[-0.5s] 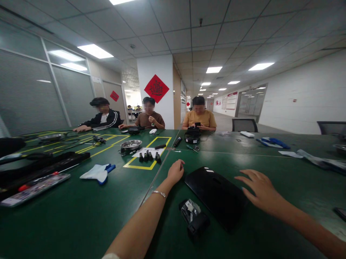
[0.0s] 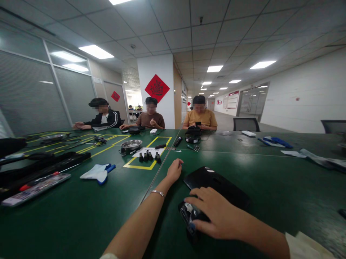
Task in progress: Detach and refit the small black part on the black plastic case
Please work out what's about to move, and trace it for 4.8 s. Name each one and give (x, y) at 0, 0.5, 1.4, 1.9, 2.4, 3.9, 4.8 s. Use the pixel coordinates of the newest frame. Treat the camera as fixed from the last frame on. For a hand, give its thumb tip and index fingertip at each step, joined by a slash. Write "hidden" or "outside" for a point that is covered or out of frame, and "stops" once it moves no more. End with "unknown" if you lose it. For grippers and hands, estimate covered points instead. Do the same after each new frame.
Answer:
black plastic case: (215, 189) (215, 189) (216, 192) (216, 190) (216, 196) (218, 196) (221, 177)
small black mounting part: (191, 218) (188, 220) (186, 212) (191, 218) (203, 177) hidden (230, 168)
left hand: (180, 166)/(183, 163) (181, 169)/(184, 167) (192, 186)/(194, 172) (192, 189)/(194, 172) (193, 184)/(194, 173) (194, 177)/(194, 173) (211, 211)/(193, 212)
right hand: (195, 226)/(185, 202) (192, 256)/(181, 223) (187, 248)/(181, 219) (188, 236)/(185, 223) (202, 177)/(197, 180) (212, 173)/(206, 166) (232, 159)/(227, 159)

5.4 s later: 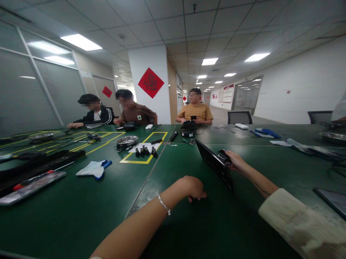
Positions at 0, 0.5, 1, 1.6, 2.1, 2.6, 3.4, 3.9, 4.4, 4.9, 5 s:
black plastic case: (214, 164) (212, 165) (208, 166) (200, 169) stops
small black mounting part: (224, 158) hidden hidden (210, 167) stops
left hand: (204, 197)/(197, 202) (196, 166)/(198, 171) (199, 167)/(200, 169) (197, 164)/(200, 171) (197, 164)/(197, 173) (197, 166)/(197, 168) (196, 166)/(197, 174) (196, 165)/(196, 176) stops
right hand: (224, 151)/(220, 154) (219, 158)/(217, 161) unknown

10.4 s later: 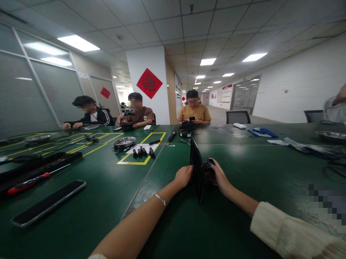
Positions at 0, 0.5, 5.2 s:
black plastic case: (197, 169) (197, 170) (192, 181)
right hand: (210, 165)/(208, 159) (210, 165)/(209, 159) (202, 173)/(207, 156)

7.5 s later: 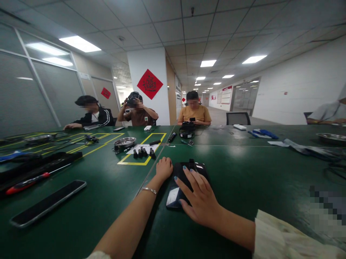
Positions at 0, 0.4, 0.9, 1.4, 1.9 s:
black plastic case: (188, 186) (188, 185) (188, 183) (196, 172) (223, 159)
small black mounting part: (192, 167) (193, 167) (193, 167) (198, 160) (223, 150)
right hand: (183, 201)/(177, 180) (181, 207)/(172, 185) (169, 210)/(164, 197) (175, 186)/(176, 180) (212, 165)/(211, 160)

